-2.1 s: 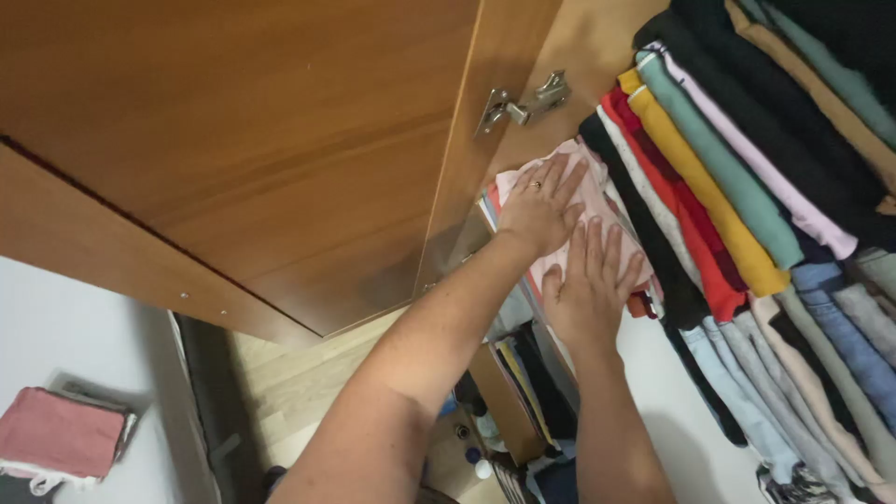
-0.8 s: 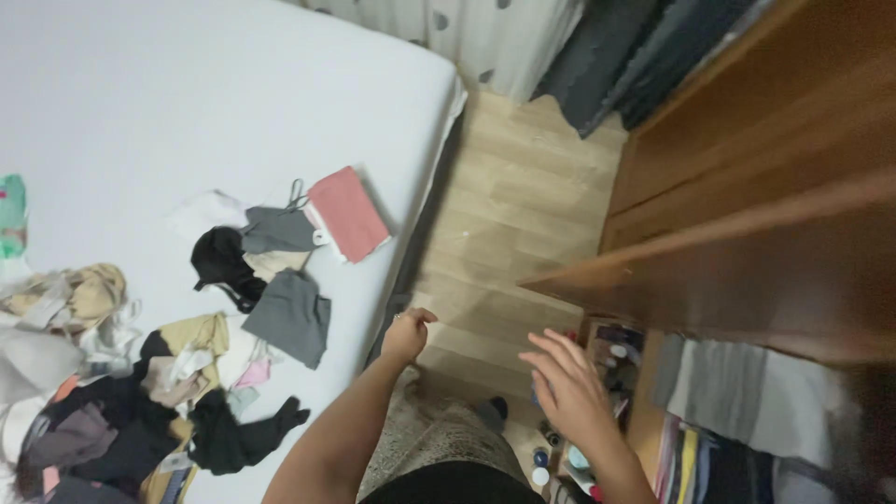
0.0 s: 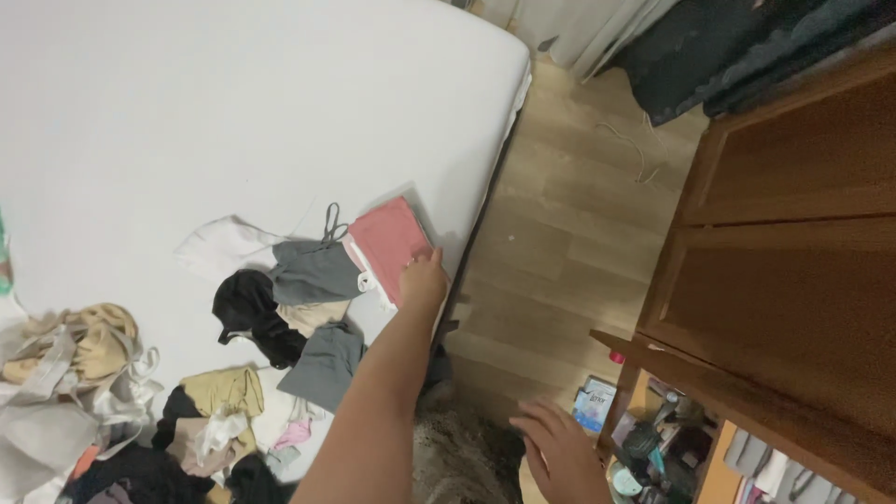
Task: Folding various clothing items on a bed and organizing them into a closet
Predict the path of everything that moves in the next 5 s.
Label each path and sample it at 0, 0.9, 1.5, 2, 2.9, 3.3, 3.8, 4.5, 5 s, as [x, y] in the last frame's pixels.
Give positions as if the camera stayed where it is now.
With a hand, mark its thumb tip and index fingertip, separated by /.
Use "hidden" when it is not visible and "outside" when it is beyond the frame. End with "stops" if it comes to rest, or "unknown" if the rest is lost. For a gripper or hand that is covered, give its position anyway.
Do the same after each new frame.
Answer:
dusty rose folded top: [391, 245] [412, 305] [669, 452] outside outside outside outside stops
left hand: [434, 271]/[438, 248] [399, 307]/[401, 296] [628, 483]/[654, 454] outside outside outside outside outside [626, 477]/[654, 479]
right hand: [522, 435]/[507, 419] [501, 422]/[488, 407] [698, 500]/[699, 452] outside outside outside outside outside outside

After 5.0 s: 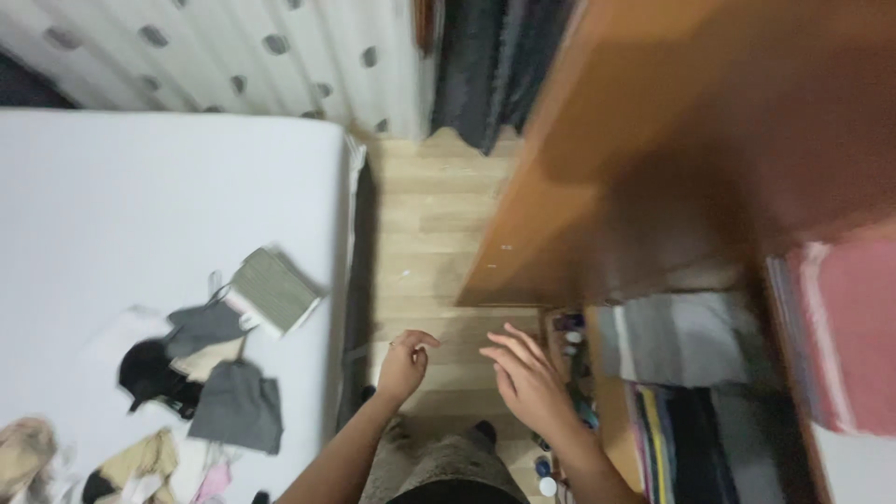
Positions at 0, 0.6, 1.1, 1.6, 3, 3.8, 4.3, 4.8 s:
green striped folded top: [274, 290] [274, 290] [269, 277] [259, 289] [782, 371] outside outside outside
left hand: [416, 353]/[436, 346] [303, 328]/[302, 320] [301, 276]/[296, 276] [262, 289]/[253, 289] [539, 398]/[557, 382] [626, 426]/[640, 412] [635, 425]/[656, 410] [623, 414]/[638, 397]
right hand: [501, 364]/[482, 353] [363, 360]/[353, 357] [378, 370]/[369, 370] [354, 356]/[344, 355] [852, 433]/[880, 412] outside outside [814, 318]/outside

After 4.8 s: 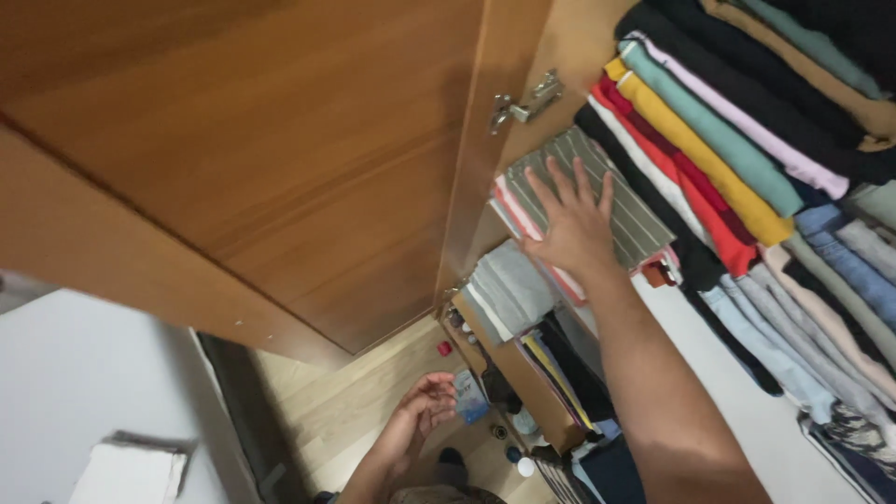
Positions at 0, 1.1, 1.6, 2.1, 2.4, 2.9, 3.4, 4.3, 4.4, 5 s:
white folded top: [130, 473] [130, 473] [130, 473] [112, 478] [99, 494] [199, 455] [320, 418] [582, 199] stops
left hand: [442, 405]/[452, 381] outside [153, 475]/[155, 456] [134, 467]/[142, 459] outside/[99, 498] outside/[188, 470] [307, 438]/[328, 409] [545, 210]/[537, 199] [546, 209]/[534, 197] [572, 219]/[561, 177]
right hand: [521, 244]/[529, 169] outside outside outside outside [221, 460]/[249, 436] [347, 410]/[364, 360] [598, 164]/[624, 150] [591, 173]/[618, 144] [572, 184]/[566, 149]

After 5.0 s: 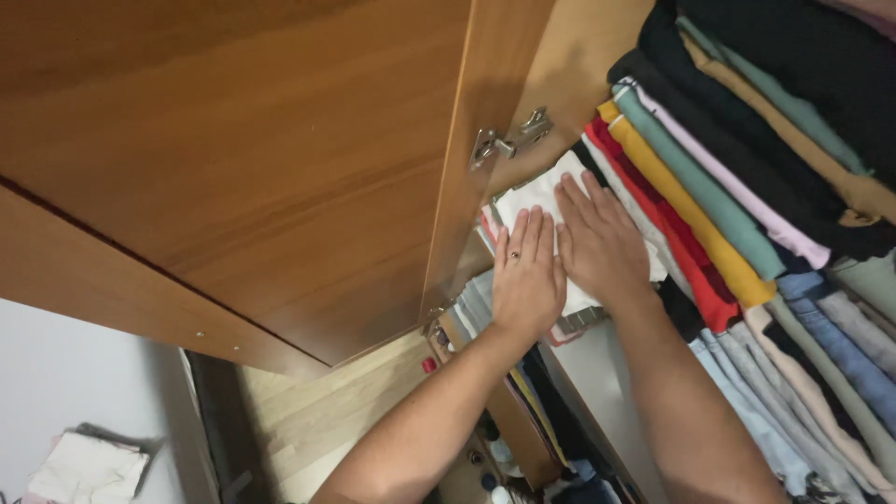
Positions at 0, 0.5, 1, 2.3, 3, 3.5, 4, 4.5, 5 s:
cream white folded top: [92, 469] [92, 469] [92, 469] [92, 469] [67, 470] [57, 498] outside [152, 493] [301, 468]
left hand: [558, 261]/[550, 217] [461, 366]/[479, 342] [298, 477]/[316, 459] [126, 458]/[113, 457] [106, 457]/[93, 458] outside/[69, 503] outside outside/[169, 475] [294, 482]/[317, 443]
right hand: [560, 226]/[557, 190] [560, 220]/[553, 183] [368, 382]/[344, 372] outside outside outside outside [178, 476]/[186, 458] [306, 454]/[314, 424]

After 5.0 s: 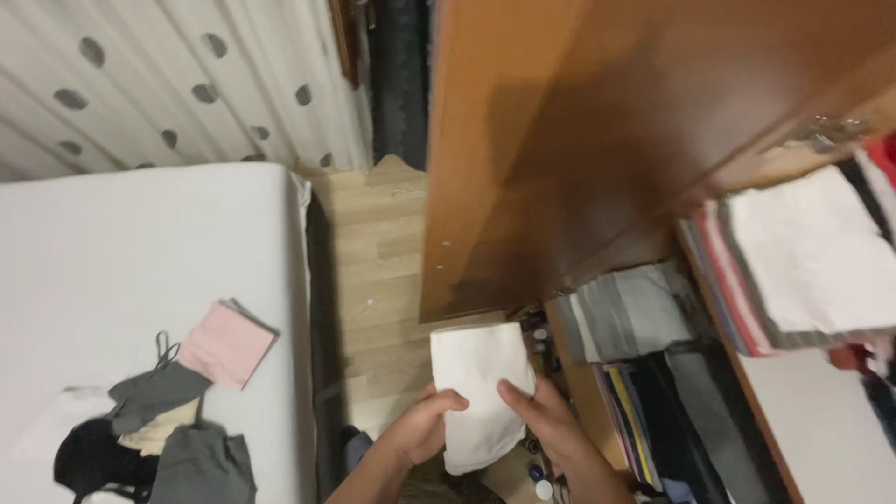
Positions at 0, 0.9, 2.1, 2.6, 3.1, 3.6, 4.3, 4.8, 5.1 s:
cream white folded top: [483, 392] [852, 264] [812, 254] stops
light pink folded top: [227, 344] [227, 344] [227, 344] [227, 344] [227, 344] [227, 344] [227, 344] [208, 343] [184, 381]
left hand: [467, 403]/[482, 376] [790, 283]/[785, 257] [805, 356]/[795, 357] [639, 385]/[651, 383] [371, 404]/[375, 403] [283, 442]/[289, 434] [241, 470]/[252, 465] [236, 445]/[244, 440] [159, 404]/[186, 391]
right hand: [501, 380]/[488, 359] outside [784, 262]/[802, 216] [790, 242]/[788, 203] [483, 365]/[470, 349] [309, 386]/[298, 380] [259, 342]/[255, 326] [228, 348]/[228, 341] [201, 396]/[198, 392]

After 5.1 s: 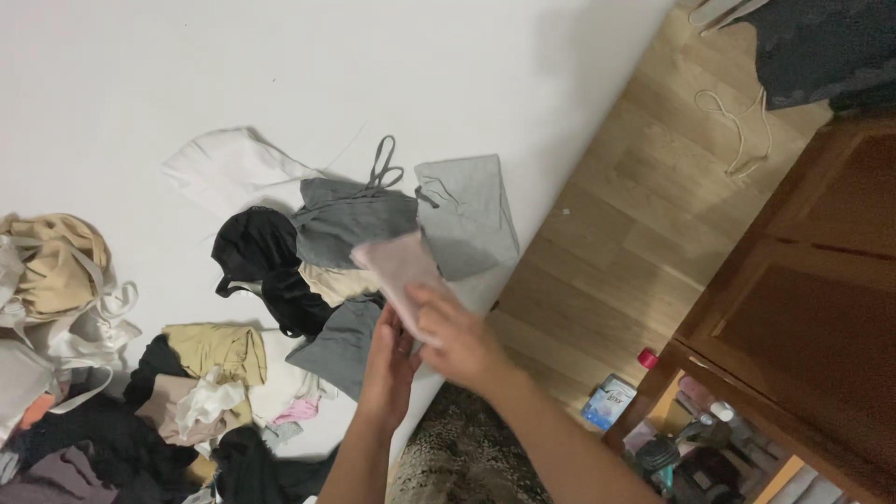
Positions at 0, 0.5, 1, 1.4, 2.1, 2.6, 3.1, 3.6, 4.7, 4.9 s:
light pink folded top: [406, 277] [444, 368] outside outside outside outside outside hidden hidden hidden
left hand: [385, 329]/[402, 294] [418, 369]/[446, 351] outside outside outside outside outside outside [340, 394]/[349, 386] [329, 359]/[327, 352]
right hand: [430, 340]/[434, 338] [485, 416]/[485, 377] outside outside unknown

